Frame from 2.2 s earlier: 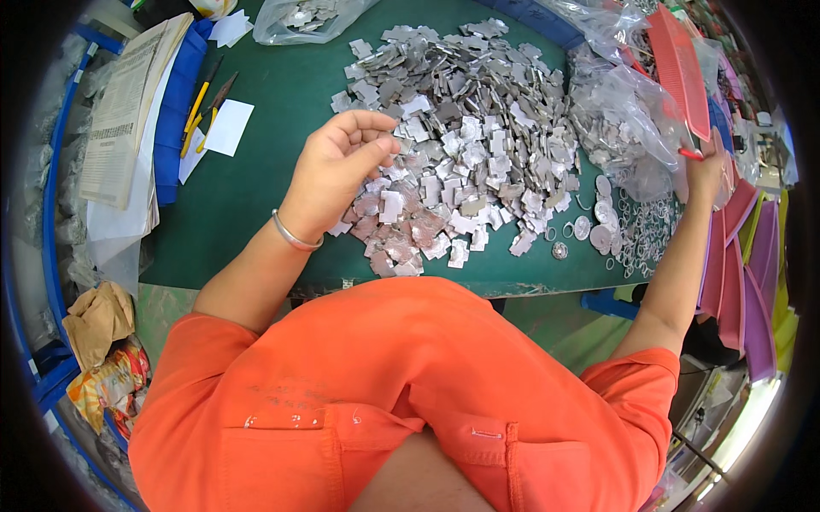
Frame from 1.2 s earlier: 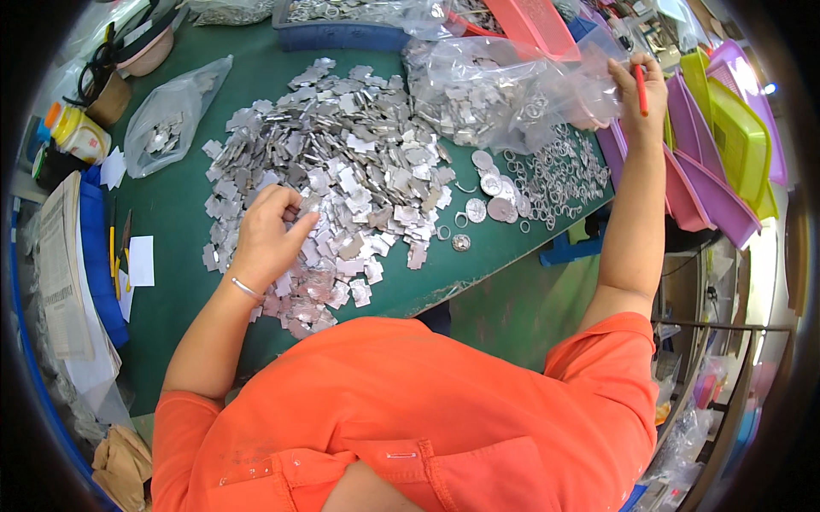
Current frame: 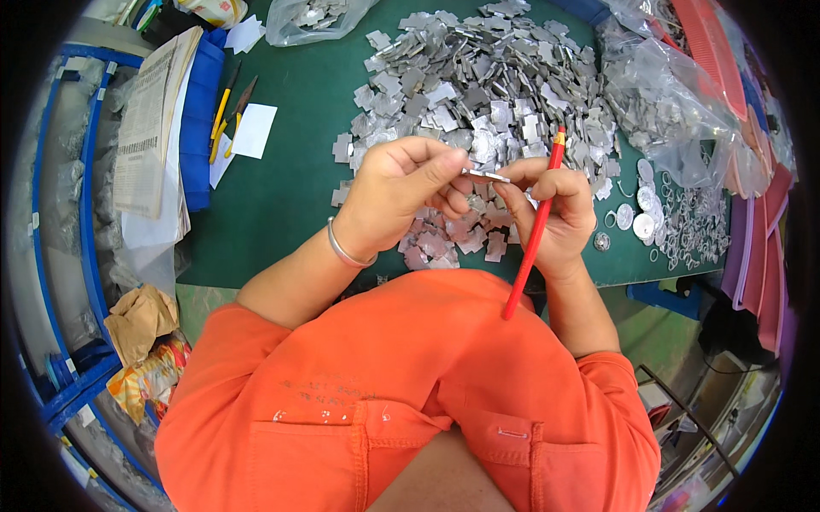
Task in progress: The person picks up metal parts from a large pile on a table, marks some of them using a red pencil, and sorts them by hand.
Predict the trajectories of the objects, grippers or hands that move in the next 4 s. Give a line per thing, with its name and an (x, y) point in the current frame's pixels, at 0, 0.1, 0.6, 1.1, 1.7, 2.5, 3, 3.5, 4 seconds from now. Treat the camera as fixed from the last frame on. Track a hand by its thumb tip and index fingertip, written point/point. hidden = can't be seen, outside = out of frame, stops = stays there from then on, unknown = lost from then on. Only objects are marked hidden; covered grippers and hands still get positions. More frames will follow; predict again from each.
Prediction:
red pencil: (536, 225) (538, 226) (549, 225) (559, 218) (704, 140) (727, 135) (716, 188) (548, 191) (532, 225)
flat tabbed metal plate: hidden hidden hidden hidden hidden hidden hidden (462, 155) (495, 168)
left hand: (455, 159)/(465, 161) (462, 165)/(467, 164) (468, 168)/(467, 154) (456, 170)/(450, 148) (453, 179)/(457, 156) (438, 141)/(441, 121) (482, 155)/(477, 134) (464, 165)/(470, 143) (475, 176)/(469, 145)
right hand: (500, 185)/(535, 191) (502, 185)/(536, 191) (505, 183)/(542, 178) (524, 163)/(535, 165) (690, 100)/(702, 104) (712, 109)/(723, 120) (727, 135)/(738, 160) (541, 164)/(560, 164) (509, 181)/(544, 192)

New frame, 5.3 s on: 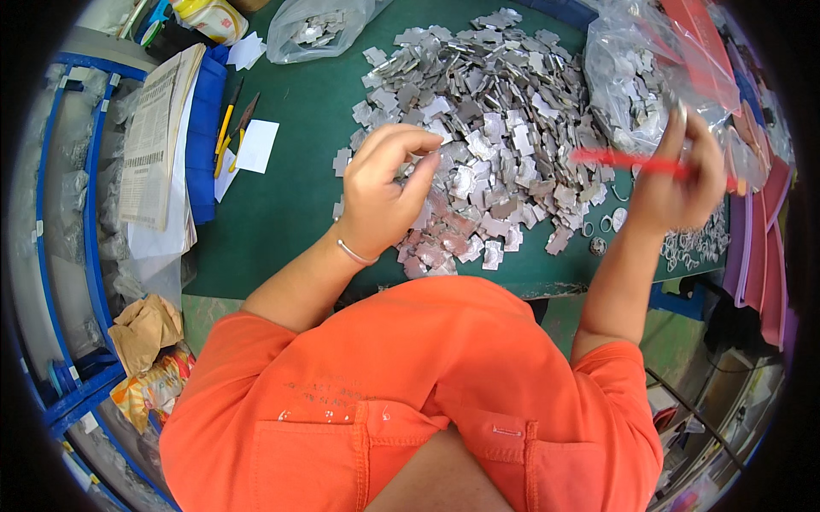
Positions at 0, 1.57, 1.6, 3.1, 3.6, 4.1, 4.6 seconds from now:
red pencil: (656, 165) (550, 235) (550, 235) (533, 204) (553, 219) (542, 227) (527, 164)
flat tabbed metal plate: hidden (493, 183) (494, 183) (503, 159) (500, 157) (504, 165) hidden
left hand: (435, 162)/(437, 143) (469, 190)/(474, 178) (468, 191)/(476, 179) (490, 162)/(486, 145) (483, 168)/(484, 147) (475, 174)/(485, 166) (451, 169)/(460, 159)
right hand: (666, 113)/(682, 145) (524, 172)/(534, 181) (522, 172)/(533, 181) (515, 169)/(541, 180) (542, 157)/(559, 164) (514, 179)/(550, 192) (521, 145)/(543, 143)

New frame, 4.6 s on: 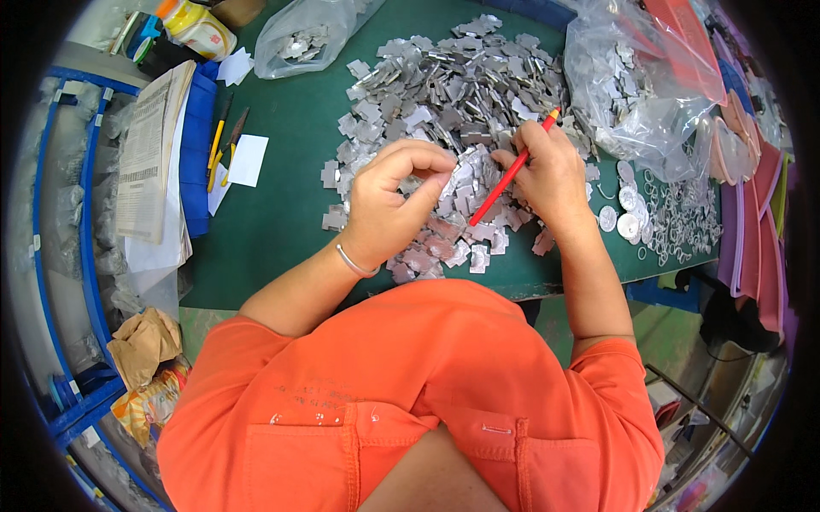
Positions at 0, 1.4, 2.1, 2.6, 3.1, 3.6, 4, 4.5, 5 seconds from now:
red pencil: (514, 169) (494, 232) (499, 239) (500, 241) (500, 241) (493, 251) (484, 247) (517, 135) (489, 110)
flat tabbed metal plate: hidden (452, 192) (466, 199) (467, 206) (465, 209) (459, 214) (461, 209) (483, 98) hidden
left hand: (437, 176)/(446, 166) (441, 194)/(441, 164) (444, 211)/(453, 212) (448, 206)/(453, 200) (442, 213)/(440, 214) (442, 218)/(442, 213) (447, 215)/(447, 204) (426, 190)/(424, 175) (403, 167)/(397, 150)
right hand: (507, 150)/(529, 148) (473, 195)/(498, 210) (467, 210)/(503, 206) (468, 211)/(506, 215) (463, 218)/(510, 214) (461, 215)/(496, 228) (457, 213)/(485, 223) (497, 94)/(525, 103) (477, 95)/(491, 88)

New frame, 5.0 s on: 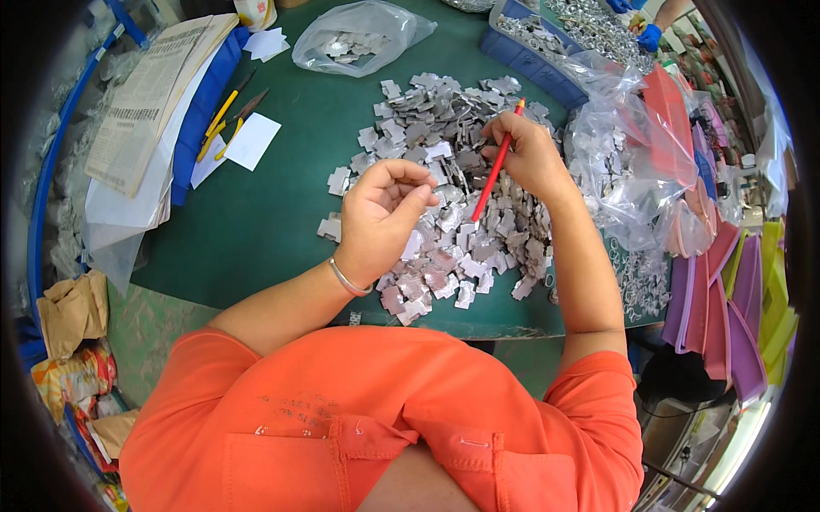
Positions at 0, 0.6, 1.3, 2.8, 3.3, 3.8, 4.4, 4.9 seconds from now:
red pencil: (498, 161) (468, 133) (471, 238) (455, 247) (452, 249) (460, 239) (457, 248) (494, 246)
flat tabbed metal plate: hidden hidden (448, 194) (432, 205) (437, 211) (432, 202) (429, 196) (440, 194)
left hand: (426, 190)/(424, 174) (424, 185)/(421, 169) (438, 193)/(434, 177) (427, 217)/(432, 198) (432, 211)/(426, 201) (424, 217)/(422, 191) (417, 204)/(417, 178) (436, 203)/(432, 177)
right hand: (491, 145)/(507, 142) (458, 131)/(480, 122) (452, 202)/(475, 212) (437, 220)/(463, 221) (446, 225)/(455, 226) (446, 211)/(472, 215) (443, 224)/(464, 223) (452, 212)/(483, 194)

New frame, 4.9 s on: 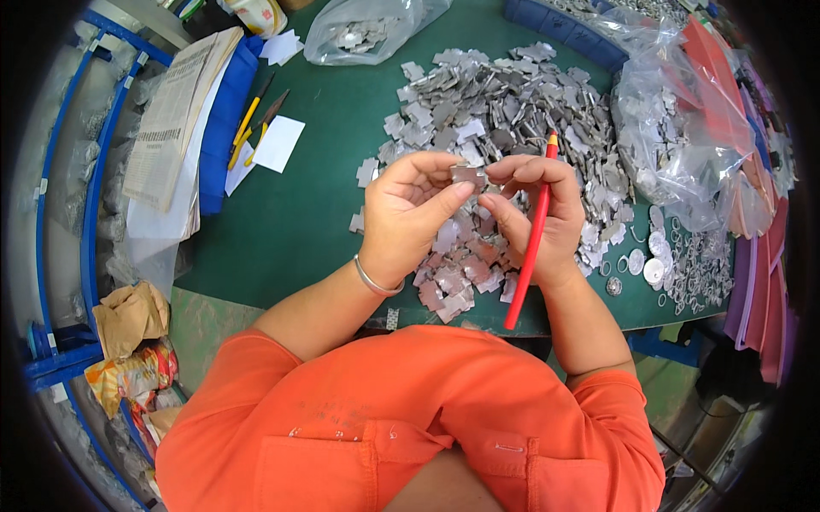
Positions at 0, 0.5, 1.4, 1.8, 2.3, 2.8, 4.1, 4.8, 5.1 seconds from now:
red pencil: (534, 234) (537, 240) (687, 169) (515, 225) (527, 236) (532, 233) (543, 246) (642, 165) (507, 201)
flat tabbed metal plate: (469, 178) (474, 176) (698, 119) hidden hidden hidden hidden hidden hidden
left hand: (465, 189)/(459, 161) (464, 182)/(461, 157) (444, 182)/(442, 158) (461, 186)/(461, 157) (477, 202)/(477, 185) (474, 197)/(470, 179) (478, 204)/(478, 188) (434, 177)/(424, 157) (437, 181)/(437, 165)
right hand: (485, 197)/(517, 175) (506, 185)/(533, 187) (705, 140)/(711, 153) (500, 212)/(513, 193) (496, 199)/(536, 198) (518, 180)/(540, 186) (512, 193)/(532, 187) (657, 126)/(668, 139) (499, 165)/(519, 168)

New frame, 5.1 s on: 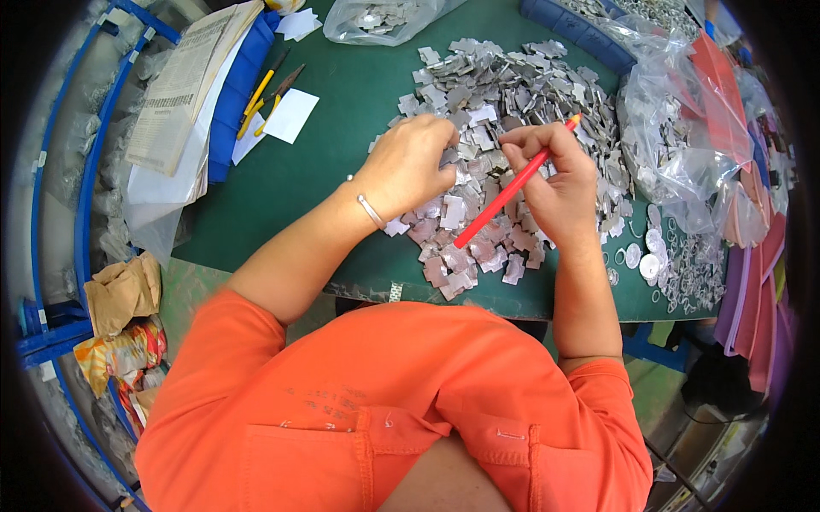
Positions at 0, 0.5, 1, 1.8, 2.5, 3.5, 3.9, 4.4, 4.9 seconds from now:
red pencil: (516, 184) (526, 204) (534, 209) (522, 206) (527, 215) (571, 191) (580, 195) (584, 198) (534, 203)
left hand: (448, 161)/(449, 147) (472, 155)/(474, 138) (478, 168)/(477, 152) (470, 156)/(475, 143) (482, 178)/(473, 140) (473, 168)/(475, 155) (379, 26)/(382, 24) (410, 121)/(404, 101) (468, 134)/(471, 128)
right hand: (511, 149)/(530, 153) (507, 167)/(535, 177) (522, 148)/(533, 154) (503, 170)/(529, 176) (510, 170)/(533, 173) (524, 152)/(529, 157) (541, 149)/(542, 148) (544, 151)/(541, 145) (503, 167)/(533, 163)

